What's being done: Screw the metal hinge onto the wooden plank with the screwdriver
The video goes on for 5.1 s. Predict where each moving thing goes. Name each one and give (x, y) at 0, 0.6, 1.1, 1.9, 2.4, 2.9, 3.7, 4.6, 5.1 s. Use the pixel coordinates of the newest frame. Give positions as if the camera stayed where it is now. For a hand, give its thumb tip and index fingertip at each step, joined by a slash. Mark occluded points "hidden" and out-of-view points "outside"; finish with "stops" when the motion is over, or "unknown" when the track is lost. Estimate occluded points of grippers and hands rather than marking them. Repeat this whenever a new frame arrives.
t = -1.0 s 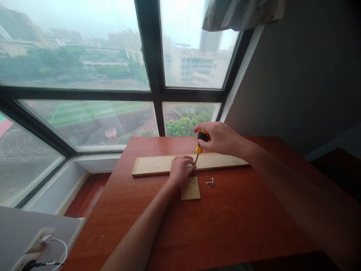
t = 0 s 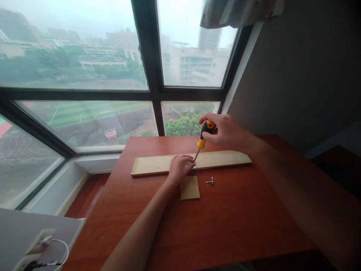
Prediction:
yellow and black screwdriver: (201, 143) (229, 153) (228, 158) (226, 159) (215, 156) (208, 154) (188, 149) stops
silver screw: (193, 163) hidden hidden (208, 177) stops
left hand: (195, 164)/(195, 163) (207, 173)/(209, 175) (207, 177)/(210, 180) (179, 164)/(183, 162) (184, 167)/(186, 167) stops
right hand: (205, 134)/(199, 126) (243, 147)/(244, 149) (243, 155)/(243, 156) (241, 156)/(241, 157) (228, 149)/(229, 148) (218, 146)/(220, 145) (183, 138)/(186, 135) (184, 138)/(188, 136) (185, 136)/(190, 137)

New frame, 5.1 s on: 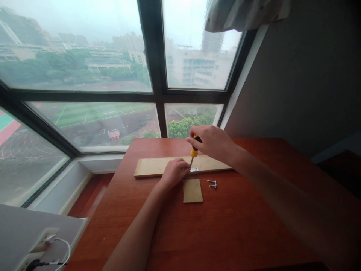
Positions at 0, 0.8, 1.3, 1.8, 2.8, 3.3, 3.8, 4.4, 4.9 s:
yellow and black screwdriver: (194, 151) (194, 151) (193, 151) (194, 150) (207, 150) (210, 154) (208, 156) (215, 157) (217, 158)
right hand: (189, 138)/(194, 139) (192, 141)/(192, 137) (189, 143)/(192, 137) (191, 140)/(193, 136) (212, 137)/(215, 136) (217, 142)/(219, 142) (213, 146)/(214, 144) (220, 146)/(223, 145) (223, 148)/(227, 147)

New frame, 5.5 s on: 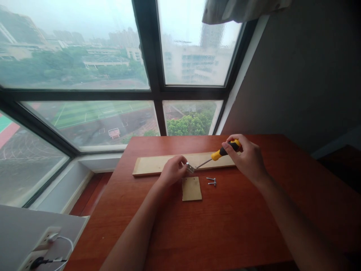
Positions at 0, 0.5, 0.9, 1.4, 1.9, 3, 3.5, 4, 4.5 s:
yellow and black screwdriver: (216, 155) (209, 153) (208, 154) (209, 152) (210, 153) (216, 166) (217, 166) stops
right hand: (225, 144)/(228, 143) (219, 144)/(222, 142) (217, 145)/(220, 144) (220, 143)/(223, 142) (220, 142)/(222, 142) (228, 156)/(229, 157) (231, 157)/(231, 160) (231, 158)/(232, 159) (233, 157)/(234, 159)

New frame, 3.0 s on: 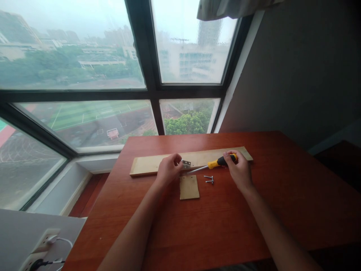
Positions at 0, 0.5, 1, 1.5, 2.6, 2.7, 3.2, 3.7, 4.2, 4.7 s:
silver screw: hidden hidden hidden (183, 160) hidden hidden (204, 182) stops
left hand: (181, 162)/(181, 163) (181, 163)/(181, 163) (181, 164)/(182, 163) (183, 161)/(183, 161) (205, 180)/(205, 179) (203, 178)/(204, 176) (181, 166)/(182, 164) (184, 169)/(183, 169) (182, 166)/(181, 168) (183, 167)/(184, 168)
right hand: (225, 154)/(226, 155) (227, 155)/(228, 158) (228, 156)/(229, 157) (230, 155)/(231, 156) (224, 162)/(219, 165) (222, 163)/(219, 164) (221, 164)/(217, 164) stops

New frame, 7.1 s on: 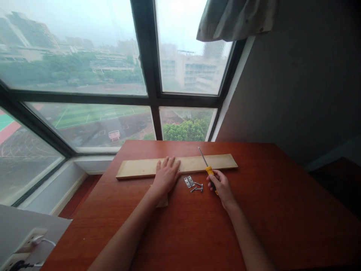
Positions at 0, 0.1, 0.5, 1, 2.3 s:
long wooden plank: (178, 166) (171, 165) (144, 165) (139, 166) (139, 166)
left hand: (179, 172)/(180, 163) (175, 170)/(175, 161) (150, 166)/(151, 159) (159, 170)/(158, 161) (155, 180)/(153, 182)

